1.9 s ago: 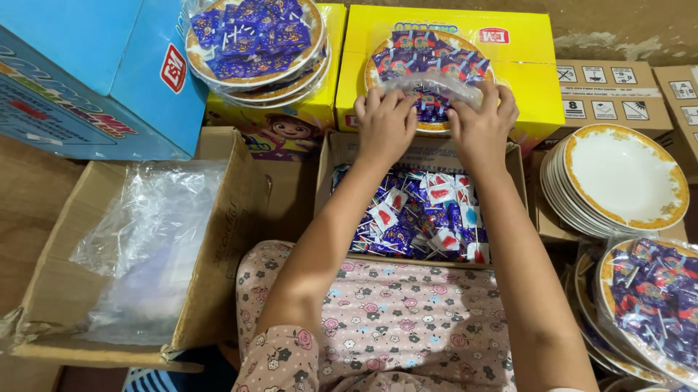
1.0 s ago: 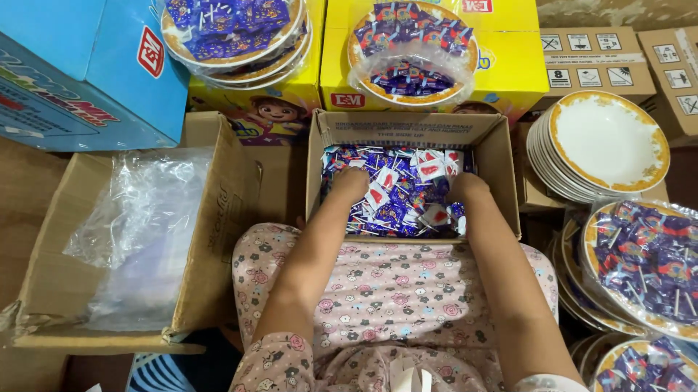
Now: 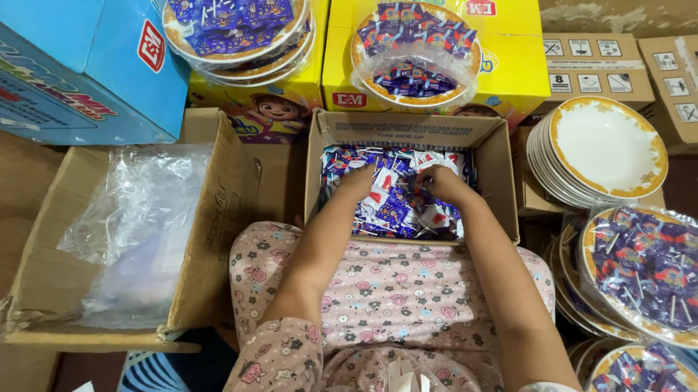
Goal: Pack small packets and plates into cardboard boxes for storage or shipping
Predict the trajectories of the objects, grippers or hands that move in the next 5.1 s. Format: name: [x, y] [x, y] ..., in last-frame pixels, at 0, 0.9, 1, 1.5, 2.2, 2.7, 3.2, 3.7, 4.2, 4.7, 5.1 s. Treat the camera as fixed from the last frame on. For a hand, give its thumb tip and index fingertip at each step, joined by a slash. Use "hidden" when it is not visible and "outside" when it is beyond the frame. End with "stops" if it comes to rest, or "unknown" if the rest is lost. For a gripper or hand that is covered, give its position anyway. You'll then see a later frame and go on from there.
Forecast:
gold-rimmed plate of candy packets: [417, 54] [417, 54] [417, 54] [417, 54] [417, 54] [417, 54] [417, 54] [417, 54] [415, 58] [428, 65] [420, 63]
clear plastic bag: [416, 61] [416, 61] [416, 61] [415, 56] [415, 60] [416, 63] [424, 60] [422, 58] [422, 77] [434, 86] [425, 87]
purple candy packet: [421, 185] [439, 88] [423, 80] hidden hidden hidden hidden hidden hidden hidden hidden
left hand: [369, 179]/[372, 171] [371, 188]/[370, 186] [372, 189]/[373, 184] [353, 104]/[349, 87] [365, 127]/[365, 123] [367, 141]/[360, 149] [355, 136]/[339, 119] [347, 102]/[355, 93] [343, 95]/[367, 100] [387, 94]/[389, 92] [381, 86]/[378, 85]
right hand: [426, 183]/[417, 181] [445, 94]/[447, 88] [430, 75]/[429, 79] [399, 109]/[403, 95] [403, 99]/[407, 102] [406, 104]/[411, 110] [409, 96]/[408, 99] [427, 89]/[450, 69] [468, 99]/[476, 92] [490, 135]/[498, 133] [487, 157]/[496, 160]

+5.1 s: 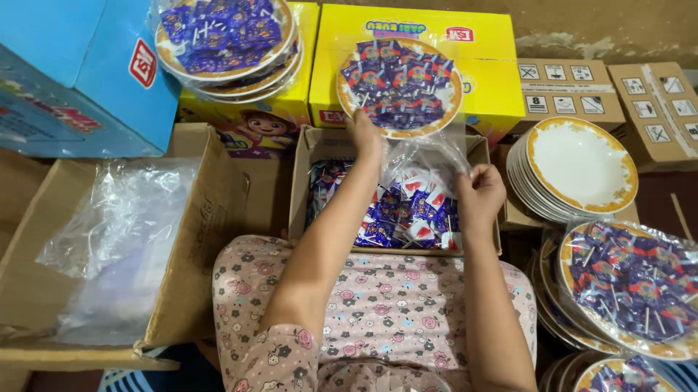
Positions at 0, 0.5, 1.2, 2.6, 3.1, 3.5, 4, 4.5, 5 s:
gold-rimmed plate of candy packets: [399, 87] [393, 83] [393, 84] [396, 101] [352, 104] outside [232, 17] [228, 33] [228, 33]
clear plastic bag: [406, 109] [402, 107] [401, 109] [398, 103] [358, 100] outside [234, 17] [228, 33] [228, 33]
white gold-rimmed plate: [581, 166] [581, 166] [581, 166] [581, 166] [581, 166] [581, 166] [581, 166] [567, 170] [564, 159]
left hand: [363, 107]/[361, 106] [356, 109]/[343, 110] [358, 183]/[352, 173] [365, 129]/[359, 136] [280, 126]/[265, 109] [170, 40]/[157, 13] [172, 25]/outside [452, 123]/[452, 123] [519, 166]/[499, 141]
right hand: [462, 176]/[470, 178] [468, 181]/[469, 182] [474, 188]/[477, 181] [428, 127]/[437, 119] [383, 153]/[396, 128] [284, 35]/outside [307, 17]/[329, 5] [583, 177]/[611, 175] [586, 188]/[614, 197]

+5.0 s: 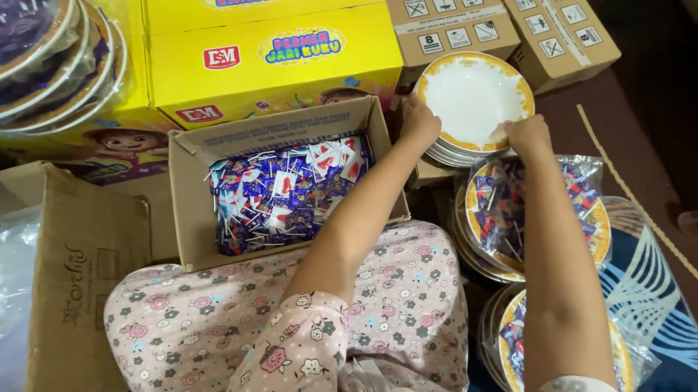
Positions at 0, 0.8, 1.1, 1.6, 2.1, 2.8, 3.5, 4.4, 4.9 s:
white gold-rimmed plate: [474, 101] [292, 67] [285, 70] [269, 72] [269, 72] [269, 72] [269, 72] [272, 63] [314, 131]
clear plastic bag: [15, 250] [15, 250] [15, 250] [15, 250] [65, 273] [144, 131] [304, 89] [290, 39] [282, 69]
left hand: [436, 117]/[411, 95] [244, 97]/[221, 63] [234, 93]/[206, 72] [42, 289]/[27, 272] [40, 329]/[43, 320] outside [258, 200]/[177, 143] [214, 101]/[206, 88] [203, 100]/[196, 105]
right hand: [504, 125]/[532, 126] [347, 93]/[350, 69] [343, 83]/[361, 64] [177, 211]/[177, 201] [67, 361]/[47, 339] [133, 267]/[149, 183] [339, 113]/[355, 116] [326, 113]/[332, 90] [355, 152]/[362, 130]

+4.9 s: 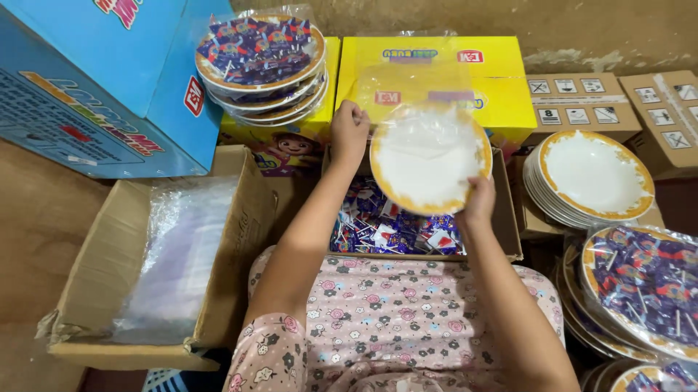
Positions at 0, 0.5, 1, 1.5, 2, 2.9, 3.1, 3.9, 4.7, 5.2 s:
white gold-rimmed plate: [431, 158] [429, 224] [416, 262] [431, 224] [429, 214] [431, 129] [421, 116] [403, 109] stops
clear plastic bag: [414, 107] [424, 118] [418, 129] [417, 124] [422, 126] [424, 130] [420, 116] [412, 111] stops
left hand: [364, 114]/[358, 117] [371, 156]/[368, 145] [367, 155]/[363, 151] [372, 172]/[369, 161] [362, 165]/[373, 158] [413, 207]/[405, 182] [381, 172]/[368, 154] [360, 137]/[353, 130] [367, 128]/[370, 130] [350, 122]/[355, 125]
right hand: [467, 180]/[476, 164] [476, 216]/[468, 191] [457, 242]/[448, 212] [480, 226]/[481, 183] [483, 217]/[481, 182] [456, 157]/[469, 155] [433, 139]/[433, 143] [467, 142]/[473, 129] [452, 140]/[471, 118] [463, 136]/[465, 135]

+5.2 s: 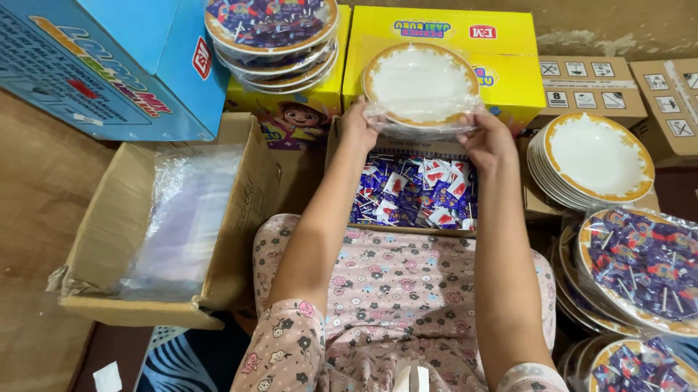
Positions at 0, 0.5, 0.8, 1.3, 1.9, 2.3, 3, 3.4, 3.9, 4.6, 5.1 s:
white gold-rimmed plate: [420, 85] [423, 84] [423, 84] [418, 87] [426, 58] [414, 4] stops
clear plastic bag: [421, 89] [425, 86] [426, 75] [420, 68] [428, 47] [426, 53] [421, 34] [419, 23] stops
left hand: [360, 95]/[365, 98] [386, 118]/[372, 111] [376, 104]/[375, 109] [347, 103]/[361, 121] [403, 134]/[358, 101] [375, 103]/[374, 108] [404, 101]/[400, 70] [409, 71]/[426, 43] [386, 183]/[390, 163] [375, 193]/[376, 186] [381, 176]/[385, 175]
right hand: [474, 113]/[476, 112] [456, 123]/[481, 111] [461, 128]/[467, 121] [466, 129]/[475, 132] [457, 135]/[487, 105] [477, 109]/[478, 104] [469, 110]/[474, 94] [407, 88]/[418, 87] [419, 175]/[421, 156] [422, 190]/[425, 188] [409, 186]/[414, 185]

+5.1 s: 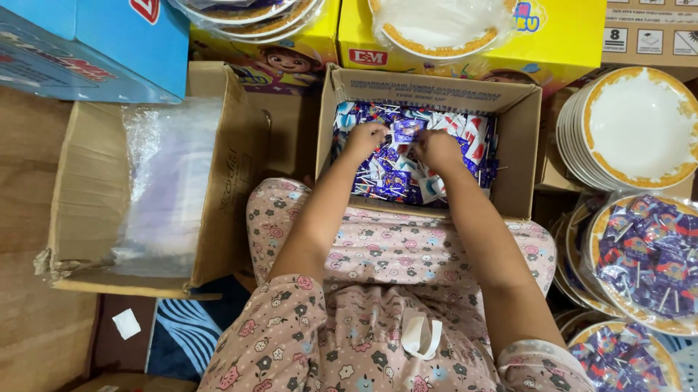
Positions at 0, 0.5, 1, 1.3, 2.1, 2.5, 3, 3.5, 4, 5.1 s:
purple candy packet: [406, 132] [417, 131] [412, 124] [429, 92] [432, 10] [438, 7] [438, 7] [438, 7] [438, 7] hidden
purple candy packet: hidden hidden [440, 127] [464, 92] outside outside stops
purple candy packet: hidden hidden hidden hidden hidden hidden hidden [389, 124] [402, 96] [410, 22]
purple candy packet: hidden hidden hidden hidden hidden hidden hidden hidden [448, 104] [443, 15]
left hand: [385, 133]/[390, 131] [405, 138]/[397, 124] [403, 133]/[402, 122] [420, 107]/[422, 94] [404, 91]/[407, 78] [400, 146]/[402, 143] [393, 150]/[399, 149] [389, 145]/[391, 144] [399, 116]/[389, 84] [403, 53]/[383, 8]
right hand: [416, 146]/[422, 144] [423, 125]/[424, 118] [429, 135]/[443, 119] [462, 101]/[467, 100] [416, 34]/[423, 10] [460, 114]/[460, 101] [450, 145]/[448, 137] [444, 159]/[439, 149] [465, 114]/[461, 104] [411, 60]/[411, 33]

